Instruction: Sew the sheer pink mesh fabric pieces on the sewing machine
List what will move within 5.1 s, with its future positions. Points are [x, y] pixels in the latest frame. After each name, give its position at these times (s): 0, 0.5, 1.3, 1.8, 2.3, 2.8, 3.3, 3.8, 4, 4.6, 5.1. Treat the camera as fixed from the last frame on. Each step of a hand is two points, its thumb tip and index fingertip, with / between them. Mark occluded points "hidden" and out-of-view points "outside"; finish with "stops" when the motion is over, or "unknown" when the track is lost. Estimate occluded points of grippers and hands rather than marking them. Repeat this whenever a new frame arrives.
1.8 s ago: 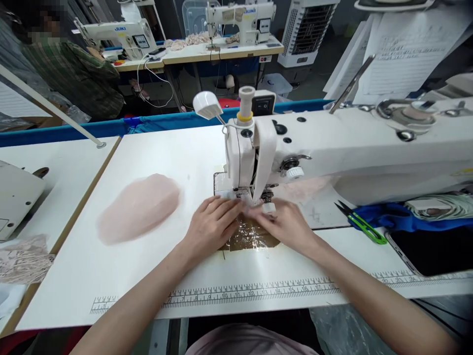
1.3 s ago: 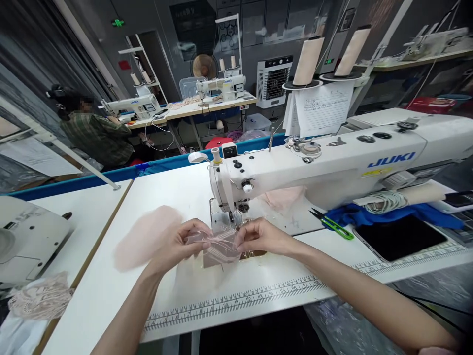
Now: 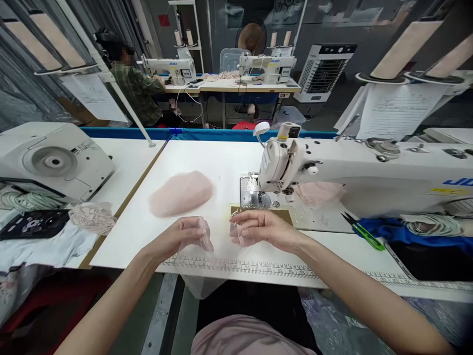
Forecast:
sheer pink mesh piece: [214, 252] [220, 258] [223, 263] [226, 265] [226, 271] [222, 264] [211, 258] [192, 223] [180, 202] [190, 191] [196, 186]
left hand: [208, 231]/[203, 241] [239, 239]/[225, 244] [246, 227]/[229, 233] [249, 228]/[233, 233] [244, 227]/[230, 230] [245, 231]/[232, 235] [237, 215]/[230, 219] [175, 228]/[170, 233] [161, 180]/[164, 189] [183, 174]/[185, 170] [212, 196]/[209, 199]
right hand: [243, 235]/[230, 222] [235, 231]/[227, 222] [245, 266]/[233, 234] [248, 271]/[236, 245] [244, 267]/[235, 245] [240, 268]/[229, 243] [228, 215]/[218, 234] [201, 201]/[201, 204] [200, 181]/[200, 184] [214, 185]/[212, 180] [278, 222]/[271, 223]

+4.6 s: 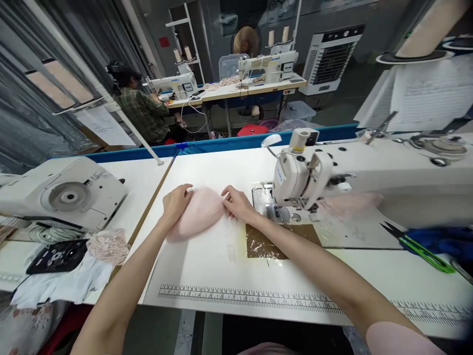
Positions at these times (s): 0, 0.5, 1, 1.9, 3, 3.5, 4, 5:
sheer pink mesh piece: hidden hidden hidden [346, 207] [359, 310] [297, 294] [294, 260] [292, 261]
left hand: [192, 191]/[193, 187] [223, 217]/[220, 220] [320, 254]/[310, 259] [333, 255]/[336, 251] [331, 292]/[315, 301] [300, 261]/[285, 258] [295, 236]/[281, 236] [284, 232]/[281, 235]
right hand: [225, 202]/[221, 197] [302, 242]/[293, 244] [354, 207]/[341, 204] [359, 201]/[347, 200] [322, 261]/[347, 278] [297, 262]/[304, 270] [293, 236]/[293, 238] [292, 235]/[285, 233]

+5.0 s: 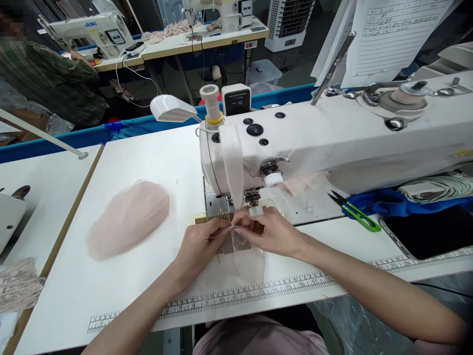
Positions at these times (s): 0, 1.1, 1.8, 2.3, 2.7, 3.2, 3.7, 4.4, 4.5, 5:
sheer pink mesh piece: [236, 259] [235, 267] [238, 267] [238, 267] [238, 269] [239, 267] [241, 247] [240, 244] [241, 244] [241, 241]
left hand: [229, 227]/[228, 230] [234, 241]/[237, 235] [232, 242]/[242, 233] [235, 244]/[241, 236] [234, 243]/[241, 236] [234, 241]/[236, 241] [230, 225]/[229, 213] [233, 227]/[238, 215] [233, 227]/[237, 213] [234, 224]/[236, 212]
right hand: [238, 228]/[232, 226] [246, 242]/[245, 244] [246, 244]/[247, 245] [248, 240]/[248, 243] [246, 241]/[248, 244] [246, 240]/[246, 244] [241, 215]/[244, 222] [249, 209]/[248, 214] [250, 208]/[249, 214] [247, 206]/[250, 210]

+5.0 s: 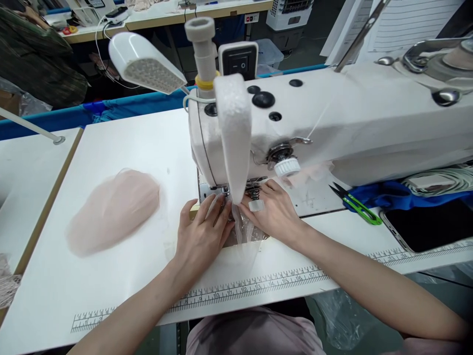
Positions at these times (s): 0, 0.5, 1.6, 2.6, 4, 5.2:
sheer pink mesh piece: [238, 235] [239, 225] [232, 219] [235, 220] [232, 207] [231, 202]
left hand: [231, 218]/[233, 204] [231, 216]/[232, 203] [218, 220]/[226, 226] [226, 237]/[239, 226] [221, 212]/[232, 202] [220, 217]/[232, 206]
right hand: [244, 199]/[247, 203] [249, 197]/[246, 200] [253, 223]/[248, 228] [251, 225]/[251, 235] [242, 206]/[236, 211] [243, 204]/[239, 210]

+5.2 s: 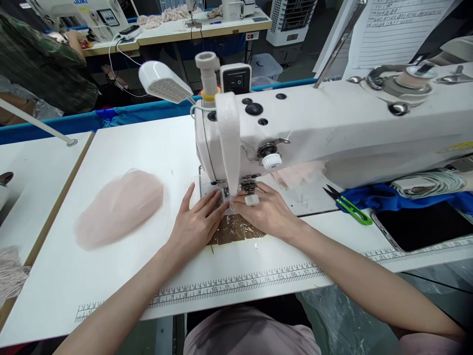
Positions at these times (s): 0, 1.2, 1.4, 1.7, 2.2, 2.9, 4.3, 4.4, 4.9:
sheer pink mesh piece: [230, 200] [223, 195] [223, 195] [224, 195] [225, 213] [227, 213] [231, 213] stops
left hand: [219, 214]/[231, 204] [219, 208]/[229, 200] [219, 208]/[229, 199] [219, 208]/[228, 198] [218, 211]/[217, 206] [218, 217]/[225, 213] [228, 222]/[231, 202] stops
right hand: [241, 203]/[237, 208] [242, 198]/[236, 208] [240, 198]/[238, 208] [242, 197]/[237, 206] [244, 205]/[228, 204] [243, 214]/[233, 213] [234, 210]/[234, 192] stops

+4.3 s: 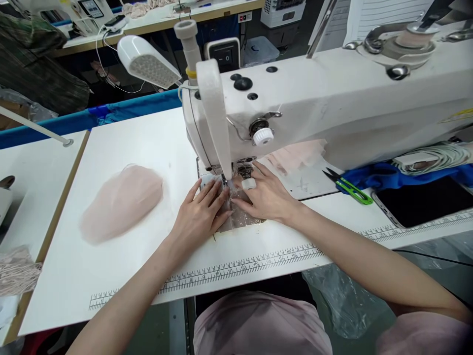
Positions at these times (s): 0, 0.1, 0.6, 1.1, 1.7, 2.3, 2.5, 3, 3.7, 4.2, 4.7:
sheer pink mesh piece: [231, 201] [231, 201] [231, 200] [231, 203] [234, 206] [239, 205] [240, 205] [235, 206] [222, 209] [223, 205] [228, 198]
left hand: [228, 210]/[230, 190] [230, 211]/[230, 191] [231, 210]/[230, 190] [225, 209]/[231, 194] [230, 187]/[226, 179] [234, 186]/[233, 179] [236, 186]/[236, 181] [225, 189]/[222, 183] [224, 247]/[229, 238] [215, 224]/[222, 220] [221, 209]/[228, 200]
right hand: [234, 198]/[233, 181] [234, 197]/[234, 181] [234, 198]/[233, 182] [237, 197]/[233, 191] [238, 198]/[238, 199] [239, 198]/[239, 201] [239, 198]/[238, 200] [241, 196]/[239, 200] [239, 203]/[234, 205] [242, 220]/[240, 215] [243, 203]/[239, 208]

